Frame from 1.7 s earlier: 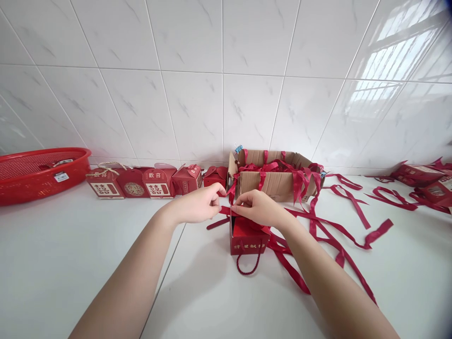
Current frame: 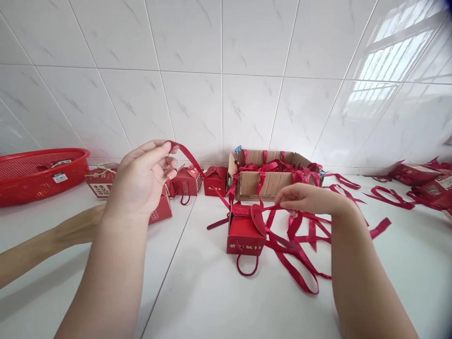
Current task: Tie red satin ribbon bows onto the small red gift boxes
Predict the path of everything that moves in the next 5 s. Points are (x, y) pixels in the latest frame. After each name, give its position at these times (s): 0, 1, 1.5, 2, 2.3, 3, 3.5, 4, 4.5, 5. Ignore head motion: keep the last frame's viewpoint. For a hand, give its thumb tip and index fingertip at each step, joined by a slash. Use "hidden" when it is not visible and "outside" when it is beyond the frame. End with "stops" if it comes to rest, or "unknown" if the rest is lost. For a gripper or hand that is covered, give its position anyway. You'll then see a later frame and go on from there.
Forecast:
small red gift box with rope handle: (246, 233) (222, 253) (221, 252) (228, 263) (228, 258) (229, 251) (229, 251) (229, 250) (230, 259) (231, 261)
red satin ribbon: (230, 205) (207, 191) (207, 189) (212, 197) (209, 199) (216, 189) (221, 188) (226, 188) (227, 193) (239, 185)
left hand: (176, 146)/(170, 149) (203, 130)/(191, 110) (207, 135)/(200, 129) (206, 138)/(199, 135) (198, 132)/(190, 129) (210, 131)/(204, 134) (225, 131)/(218, 135) (236, 134)/(229, 137) (237, 133)/(228, 134) (260, 139)/(239, 137)
right hand: (282, 207)/(278, 209) (258, 146)/(257, 154) (257, 140)/(255, 142) (267, 139)/(262, 140) (270, 135)/(268, 135) (257, 140)/(256, 138) (255, 139)/(254, 136) (260, 137)/(258, 137) (261, 136)/(257, 138) (252, 145)/(237, 159)

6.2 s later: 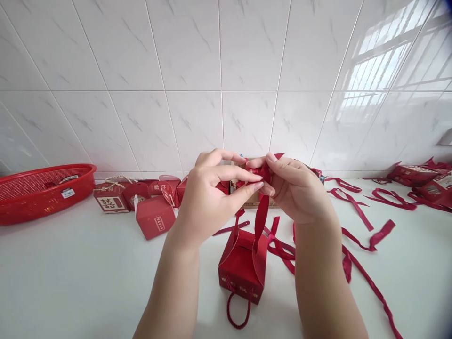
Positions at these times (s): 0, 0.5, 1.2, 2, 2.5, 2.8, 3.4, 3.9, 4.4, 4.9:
small red gift box with rope handle: (242, 267) (241, 268) (240, 269) (237, 270) (247, 259) (255, 258) (244, 238) stops
red satin ribbon: (263, 198) (268, 199) (261, 197) (246, 183) (254, 240) (258, 240) (237, 221) (244, 219) stops
left hand: (260, 184)/(264, 181) (247, 171)/(252, 172) (248, 176)/(257, 185) (226, 159)/(226, 175) (216, 176)/(217, 175) (218, 176)/(221, 179) (222, 164)/(223, 164) (239, 220)/(241, 210) (236, 224)/(238, 211) (236, 215)/(227, 214)
right hand: (269, 153)/(251, 167) (272, 174)/(258, 198) (265, 176)/(248, 192) (268, 199)/(264, 218) unknown

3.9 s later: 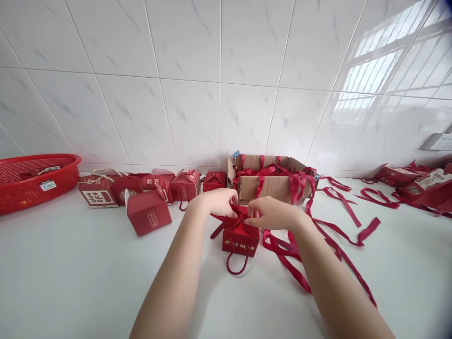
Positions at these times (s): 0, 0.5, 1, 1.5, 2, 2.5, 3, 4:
red satin ribbon: (241, 216) (240, 216) (241, 214) (242, 214) (242, 214) (245, 204) (242, 206) (236, 211)
left hand: (236, 217)/(238, 206) (232, 221)/(234, 208) (233, 211)/(224, 210) (226, 214)/(222, 211) (230, 213)/(223, 213) (247, 209)/(240, 208) (238, 200)/(233, 203) (249, 202)/(225, 198)
right hand: (250, 221)/(255, 221) (248, 222)/(252, 220) (253, 217)/(263, 219) (256, 219)/(266, 220) (258, 221)/(261, 224) (253, 208)/(242, 203) (242, 211)/(241, 210) (242, 212)/(242, 219)

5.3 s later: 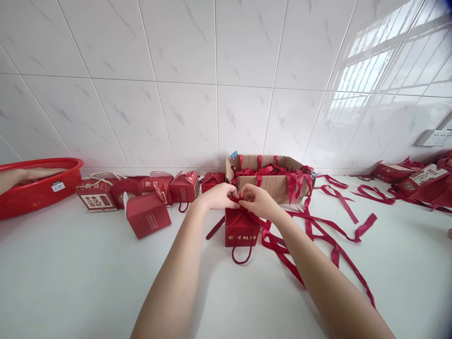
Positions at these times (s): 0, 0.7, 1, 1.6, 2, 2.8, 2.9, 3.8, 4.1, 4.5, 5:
small red gift box with rope handle: (242, 228) (242, 228) (242, 228) (242, 228) (242, 228) (240, 231) (241, 236) stops
red satin ribbon: (239, 204) (240, 205) (241, 208) (239, 207) (241, 207) (242, 207) (243, 211) (243, 215) (242, 214) (240, 214) (238, 220)
left hand: (238, 208)/(233, 202) (241, 210)/(235, 203) (240, 209)/(235, 202) (235, 207)/(236, 201) (237, 212)/(236, 205) (234, 215)/(235, 213) (233, 215)/(236, 214) (233, 217)/(237, 214) (233, 214)/(237, 213) (231, 214)/(236, 212) (231, 215)/(237, 216)
right hand: (242, 202)/(243, 200) (245, 204)/(241, 207) (240, 214)/(242, 213) (241, 206)/(240, 203) (242, 206)/(245, 203) (255, 206)/(241, 199) (258, 212)/(246, 206) (261, 238)/(268, 242) (252, 208)/(241, 203) (250, 213)/(244, 211) (259, 220)/(234, 220)

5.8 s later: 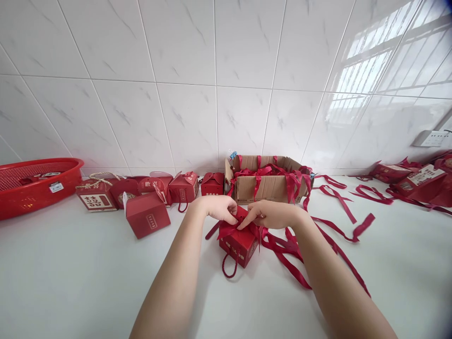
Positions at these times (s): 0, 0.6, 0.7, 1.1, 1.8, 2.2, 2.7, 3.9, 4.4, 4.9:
left hand: (235, 224)/(230, 218) (237, 220)/(232, 219) (237, 219)/(234, 220) (238, 214)/(236, 218) (243, 215)/(242, 218) (236, 221)/(241, 223) (239, 212)/(239, 212) (243, 221)/(247, 210) (239, 227)/(234, 220) (241, 209)/(233, 210)
right hand: (260, 222)/(239, 229) (257, 219)/(240, 211) (258, 219)/(241, 210) (256, 216)/(246, 213) (252, 215)/(245, 216) (253, 226)/(239, 226) (251, 227)/(240, 227) (252, 236)/(246, 237) stops

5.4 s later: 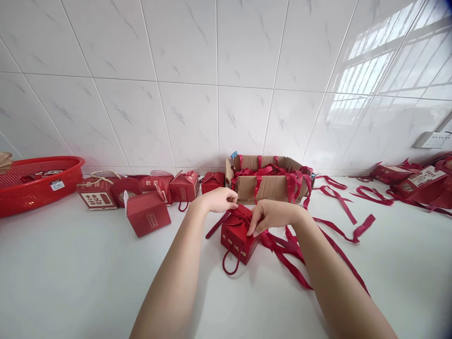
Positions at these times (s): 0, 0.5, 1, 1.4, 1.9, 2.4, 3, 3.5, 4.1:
red satin ribbon: (243, 215) (244, 214) (251, 217) (250, 214) (247, 214) (247, 215) (249, 215) (247, 216) (254, 220)
left hand: (237, 208)/(228, 206) (236, 208)/(235, 206) (259, 213)/(244, 214) (241, 215)/(244, 215) (232, 202)/(224, 202) (231, 218)/(237, 213) (242, 213)/(225, 209) (233, 216)/(222, 206) (245, 224)/(245, 207)
right hand: (255, 236)/(248, 237) (256, 227)/(247, 225) (257, 211)/(256, 210) (257, 214)/(258, 213) (259, 224)/(258, 218) (260, 225)/(258, 219) (260, 220)/(262, 217) (260, 224)/(262, 220) (262, 217)/(263, 217)

